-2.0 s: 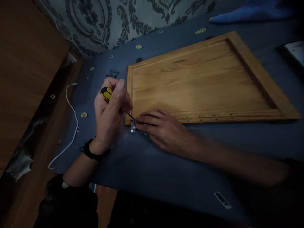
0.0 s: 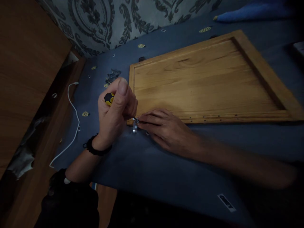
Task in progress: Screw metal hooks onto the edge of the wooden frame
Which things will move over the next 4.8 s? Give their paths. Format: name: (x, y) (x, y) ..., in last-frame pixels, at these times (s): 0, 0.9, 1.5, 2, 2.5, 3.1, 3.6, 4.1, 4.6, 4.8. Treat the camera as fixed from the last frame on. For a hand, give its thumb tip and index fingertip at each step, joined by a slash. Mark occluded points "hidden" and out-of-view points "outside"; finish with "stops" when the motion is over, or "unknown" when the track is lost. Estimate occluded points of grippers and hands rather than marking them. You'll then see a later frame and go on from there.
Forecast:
yellow and black screwdriver: hidden hidden hidden hidden hidden hidden (121, 105) (124, 104) (124, 103) (114, 96)
left hand: (128, 71)/(123, 107) (130, 72)/(122, 105) (126, 69)/(121, 105) (113, 51)/(109, 102) (114, 65)/(114, 104) (121, 68)/(117, 106) (138, 85)/(128, 103) (137, 103)/(130, 99) (136, 102)/(129, 98) (125, 93)/(120, 87)

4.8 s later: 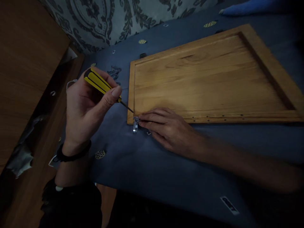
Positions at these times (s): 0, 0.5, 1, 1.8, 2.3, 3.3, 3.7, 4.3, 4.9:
yellow and black screwdriver: (112, 94) (123, 97) (130, 101) (147, 105) stops
left hand: (125, 90)/(120, 85) (132, 91)/(122, 89) (128, 89)/(122, 94) (125, 93)/(129, 92) (100, 93)/(98, 92) (101, 96)/(105, 99) (100, 95)/(101, 98) (106, 95)/(104, 93) (99, 95)/(103, 96)
right hand: (148, 128)/(136, 125) (149, 125)/(137, 125) (162, 111)/(148, 114) (156, 113)/(145, 113) (154, 114)/(144, 113) stops

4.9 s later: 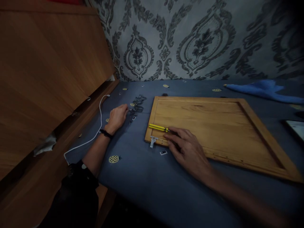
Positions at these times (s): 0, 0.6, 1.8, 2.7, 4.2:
silver metal hook: (130, 112) (131, 111) (127, 106) (130, 110) (159, 151)
left hand: (127, 110)/(128, 112) (128, 110)/(129, 112) (124, 105)/(124, 107) (133, 108)/(129, 110) (148, 118)/(148, 119)
right hand: (169, 140)/(162, 136) (140, 114)/(134, 111) (132, 112)/(132, 107) (142, 113)/(135, 107) (162, 159)/(157, 159)

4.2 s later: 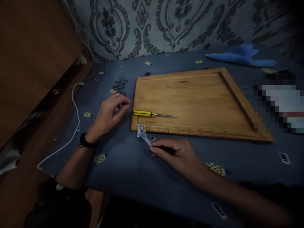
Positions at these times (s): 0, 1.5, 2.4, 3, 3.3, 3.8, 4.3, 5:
silver metal hook: (147, 140) (143, 126) (141, 131) (147, 137) (151, 135) (151, 135) (148, 130) (149, 133)
left hand: (129, 105)/(131, 106) (136, 111)/(141, 114) (106, 104)/(114, 99) (140, 124)/(141, 113) (156, 153)/(153, 131) (156, 148)/(151, 131) (151, 138)/(151, 123) (151, 142)/(152, 128)
right hand: (151, 148)/(146, 148) (146, 134)/(141, 137) (141, 139)/(144, 144) (147, 146)/(147, 148) (152, 145)/(150, 148) (154, 142)/(152, 152) (158, 146)/(154, 153) (157, 142)/(148, 134)

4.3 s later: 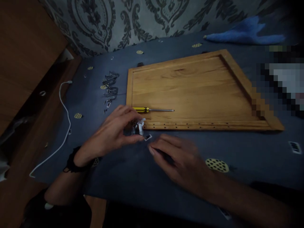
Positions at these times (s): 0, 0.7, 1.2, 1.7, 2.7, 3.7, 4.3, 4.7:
left hand: (145, 137)/(144, 121) (146, 141)/(147, 125) (148, 141)/(145, 125) (148, 140)/(145, 126) (151, 140)/(144, 126) (148, 139)/(145, 125) stops
right hand: (153, 146)/(149, 154) (152, 141)/(143, 132) (152, 141)/(143, 132) (153, 142)/(144, 137) (153, 139)/(144, 133) (157, 142)/(146, 133) (155, 141)/(144, 133) (155, 142)/(143, 134)

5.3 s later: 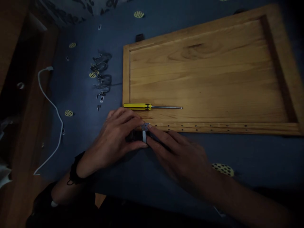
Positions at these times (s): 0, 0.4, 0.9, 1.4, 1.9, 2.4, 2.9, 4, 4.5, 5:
left hand: (149, 140)/(145, 127) (152, 144)/(145, 126) (151, 144)/(146, 126) (151, 145)/(146, 126) (152, 144)/(146, 126) (152, 144)/(145, 126) (121, 109)/(122, 111) (132, 120)/(133, 116) (148, 149)/(145, 123) (149, 145)/(145, 126)

